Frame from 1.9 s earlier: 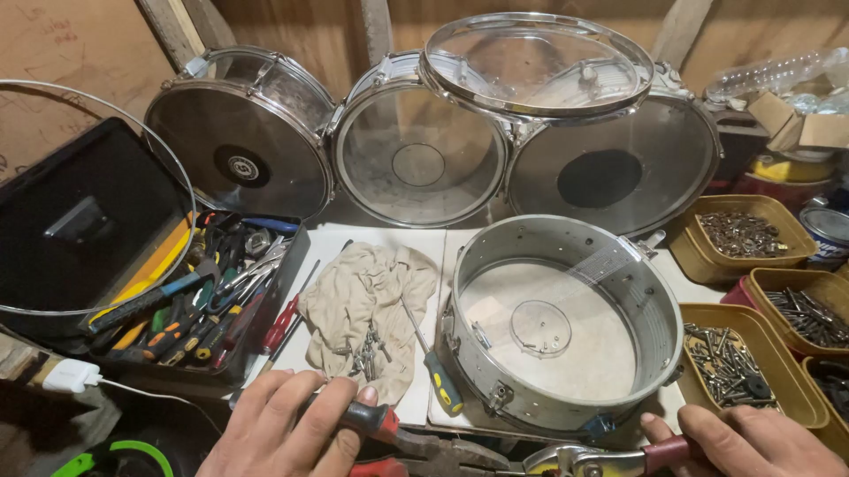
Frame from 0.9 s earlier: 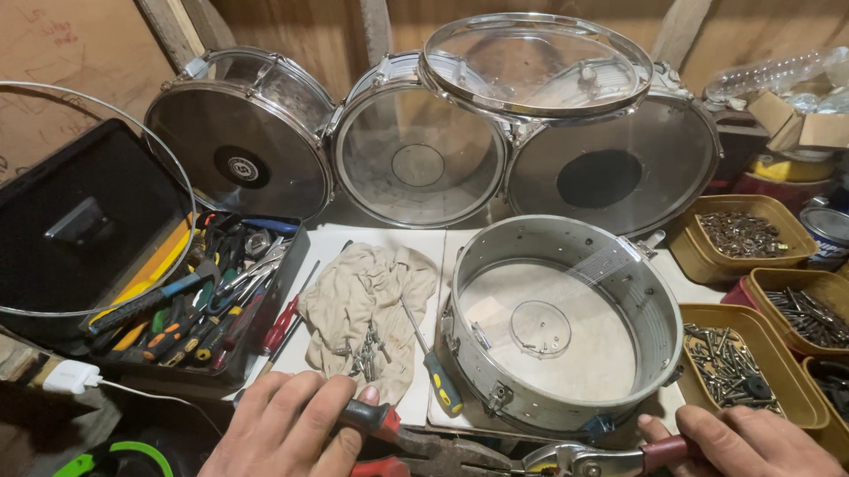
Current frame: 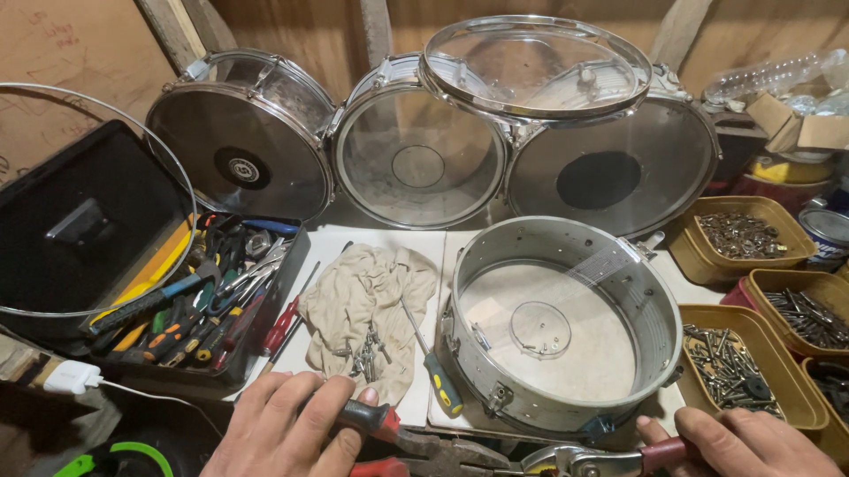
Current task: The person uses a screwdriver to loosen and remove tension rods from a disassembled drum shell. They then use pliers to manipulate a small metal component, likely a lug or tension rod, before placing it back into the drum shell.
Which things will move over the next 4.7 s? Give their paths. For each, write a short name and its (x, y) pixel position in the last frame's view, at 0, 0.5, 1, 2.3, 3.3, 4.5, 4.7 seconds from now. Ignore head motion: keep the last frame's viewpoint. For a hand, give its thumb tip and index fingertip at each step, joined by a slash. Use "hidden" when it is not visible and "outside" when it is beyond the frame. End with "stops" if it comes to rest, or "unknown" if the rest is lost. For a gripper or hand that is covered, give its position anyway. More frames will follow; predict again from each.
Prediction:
left hand: (364, 425)/(365, 398) (357, 421)/(365, 399) (361, 419)/(364, 400) (339, 414)/(357, 389) (333, 412)/(352, 394) (336, 426)/(354, 392) (334, 420)/(354, 392)
right hand: (668, 457)/(649, 418) (662, 463)/(675, 412) (669, 456)/(648, 419) (680, 442)/(691, 418) (646, 428)/(675, 405) (671, 458)/(651, 381) (655, 430)/(661, 387)

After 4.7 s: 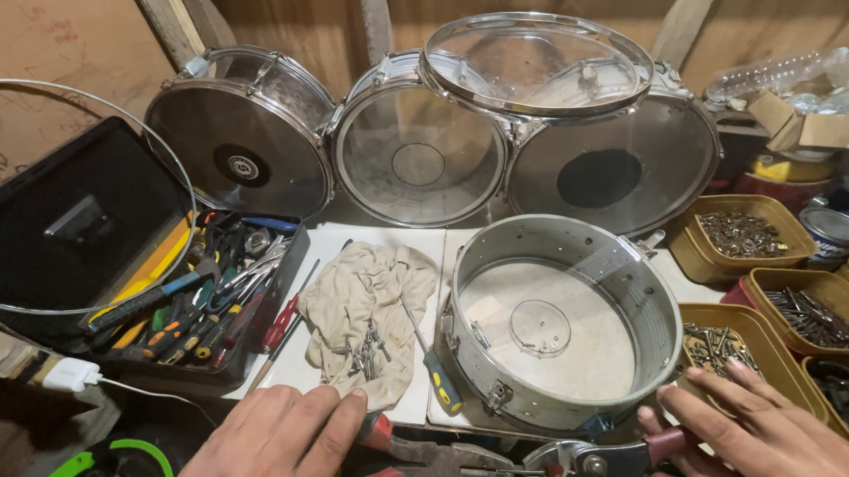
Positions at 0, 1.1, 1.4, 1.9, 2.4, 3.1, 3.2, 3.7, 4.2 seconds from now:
red and black combination pliers: (411, 456) (412, 453) (413, 453) (414, 452) (415, 457) (412, 428) (384, 413) (321, 351) (326, 349)
maroon-handled slip-joint pliers: (624, 458) (622, 455) (621, 457) (622, 458) (626, 463) (598, 444) (603, 430) (573, 436) (556, 405)
small metal tension rod: (519, 472) (517, 466) (517, 466) (517, 469) (520, 476) (506, 443) (508, 423) (490, 472) (477, 436)
left hand: (333, 420)/(353, 391) (338, 412)/(355, 387) (343, 419)/(355, 387) (350, 423)/(358, 385) (343, 424)/(357, 393) (341, 413)/(361, 363) (314, 409)/(330, 352) (334, 373)/(304, 356) (433, 423)/(427, 386)
right hand: (656, 430)/(662, 386) (655, 451)/(673, 416) (675, 453)/(684, 420) (683, 453)/(688, 417) (688, 455)/(695, 427) (674, 470)/(661, 424) (678, 453)/(668, 431) (593, 422)/(605, 389) (576, 402)/(602, 385)

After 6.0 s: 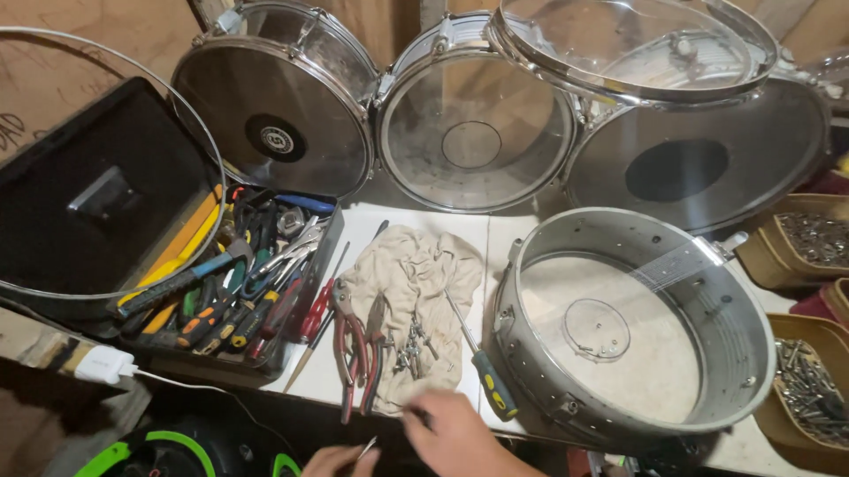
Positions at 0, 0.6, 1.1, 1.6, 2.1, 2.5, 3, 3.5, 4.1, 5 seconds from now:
small metal tension rod: (367, 447) (504, 432) (511, 433) (533, 433) (517, 389) (506, 377) hidden hidden hidden hidden
left hand: (374, 446)/(365, 445) (513, 440)/(514, 435) (505, 384)/(498, 358) (523, 365)/(513, 349) (516, 361)/(507, 357) (497, 367)/(502, 359) (451, 371)/(453, 368) (441, 371)/(445, 376) (448, 360)/(453, 343) (486, 381)/(486, 373)
right hand: (405, 415)/(402, 414) (509, 426)/(505, 420) (509, 435)/(508, 435) (539, 440)/(535, 426) (519, 406)/(524, 396) (508, 386)/(511, 385) (503, 386)/(506, 377) (504, 386)/(503, 378) (506, 387)/(503, 379) (503, 388)/(500, 384)

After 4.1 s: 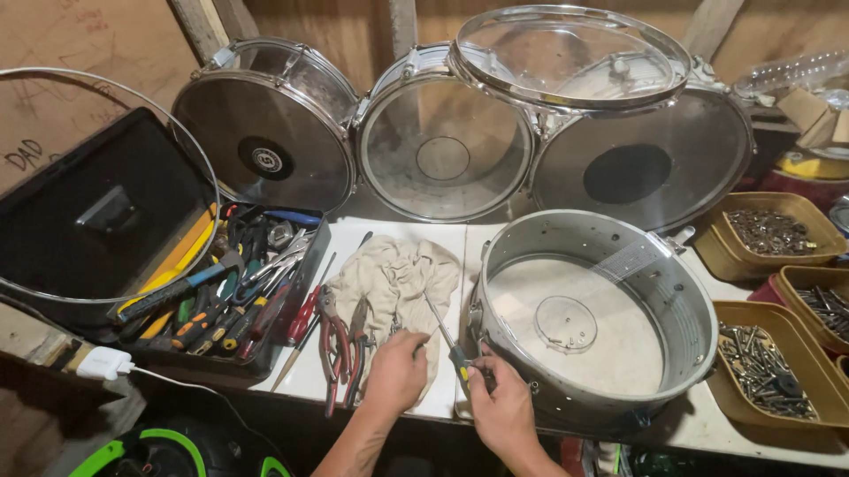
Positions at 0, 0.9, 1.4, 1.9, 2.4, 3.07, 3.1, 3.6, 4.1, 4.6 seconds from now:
left hand: (421, 350)/(427, 335) (455, 366)/(456, 359) (462, 370)/(464, 362) (463, 371)/(462, 366) (467, 373)/(461, 373) (466, 380)/(460, 373) (466, 380)/(461, 374) (459, 363)/(460, 364) (471, 346)/(470, 346) (471, 346)/(472, 346)
right hand: (474, 372)/(473, 366) (471, 372)/(470, 370) (472, 372)/(468, 371) (470, 374)/(466, 374) (470, 377)/(466, 375) (470, 383)/(464, 377) (470, 383)/(464, 377) (470, 385)/(466, 371) (480, 391)/(481, 379) (480, 391)/(484, 361)

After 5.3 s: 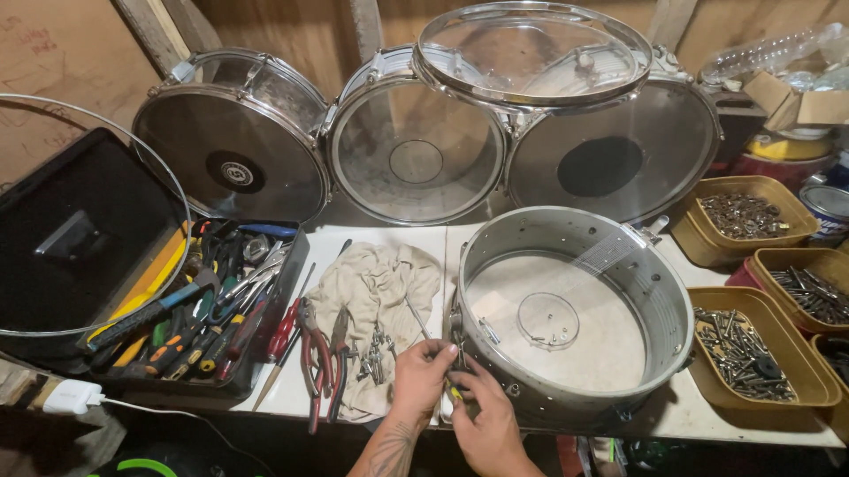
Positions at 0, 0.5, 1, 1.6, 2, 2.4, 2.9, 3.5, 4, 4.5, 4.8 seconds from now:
right hand: (459, 402)/(449, 378) (459, 403)/(447, 386) (463, 405)/(466, 358) (460, 399)/(471, 358) (458, 404)/(472, 358) (477, 412)/(470, 418) (481, 324)/(491, 344) (485, 322)/(476, 325) (476, 322)/(472, 327) (480, 332)/(473, 332) (476, 324)/(472, 326)

